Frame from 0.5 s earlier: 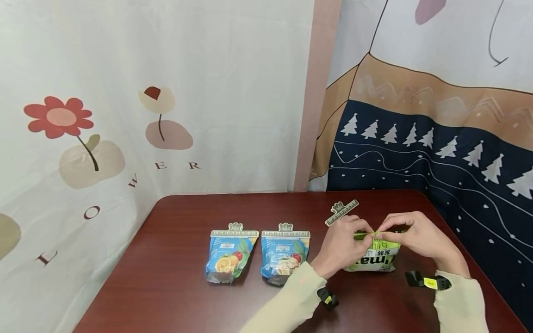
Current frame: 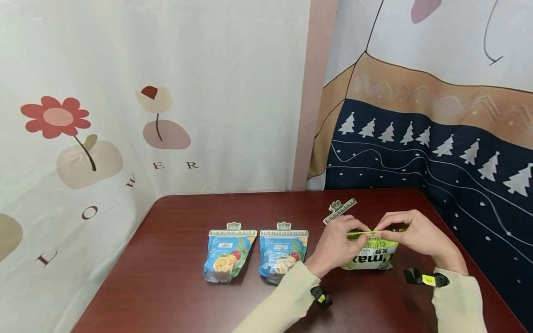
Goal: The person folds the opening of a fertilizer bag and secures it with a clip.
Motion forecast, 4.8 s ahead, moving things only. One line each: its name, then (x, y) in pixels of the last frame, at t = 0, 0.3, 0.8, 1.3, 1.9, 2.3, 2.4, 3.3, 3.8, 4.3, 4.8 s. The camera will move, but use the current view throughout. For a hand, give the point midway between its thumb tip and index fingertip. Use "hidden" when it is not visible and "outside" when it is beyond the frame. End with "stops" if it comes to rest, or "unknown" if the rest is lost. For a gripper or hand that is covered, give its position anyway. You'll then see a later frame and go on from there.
left hand: (363, 235) (357, 236) (357, 237) (353, 237) (350, 237) (346, 237) (346, 237) (341, 236) (344, 218) (343, 202) (333, 201)
right hand: (370, 234) (373, 234) (375, 235) (380, 235) (382, 234) (386, 235) (385, 235) (392, 233) stops

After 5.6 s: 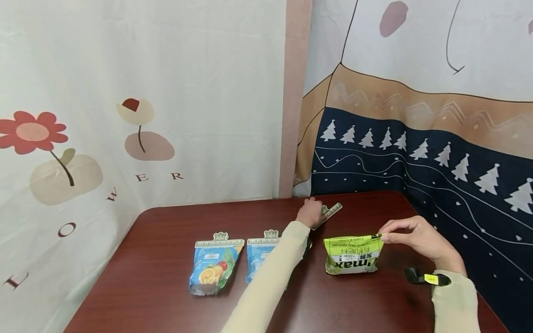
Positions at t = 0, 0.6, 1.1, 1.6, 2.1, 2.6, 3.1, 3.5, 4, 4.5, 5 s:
piano-key patterned bag clip: (327, 214) (329, 212) (335, 213) (333, 215) (328, 212) (331, 212) (335, 215) (340, 221) (348, 230) (351, 232) (356, 235)
left hand: (316, 216) (319, 208) (323, 211) (321, 211) (315, 208) (315, 207) (319, 212) (324, 217) (330, 224) (333, 227) (340, 231)

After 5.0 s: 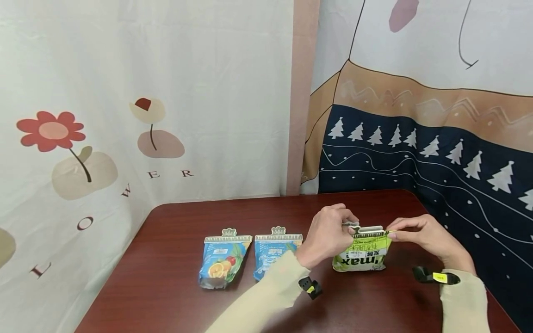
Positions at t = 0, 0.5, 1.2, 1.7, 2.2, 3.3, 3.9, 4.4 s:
green and white fertilizer bag: (361, 252) (362, 252) (364, 252) (363, 252) (362, 253) (356, 254) (350, 255) (348, 255)
piano-key patterned bag clip: (361, 231) (364, 232) (370, 235) (370, 234) (364, 233) (356, 226) (347, 225) (342, 228)
left hand: (347, 228) (351, 229) (362, 231) (364, 233) (348, 237) (326, 229) (319, 228) (316, 233)
right hand: (383, 235) (383, 233) (387, 233) (385, 235) (384, 236) (375, 228) (363, 227) (358, 230)

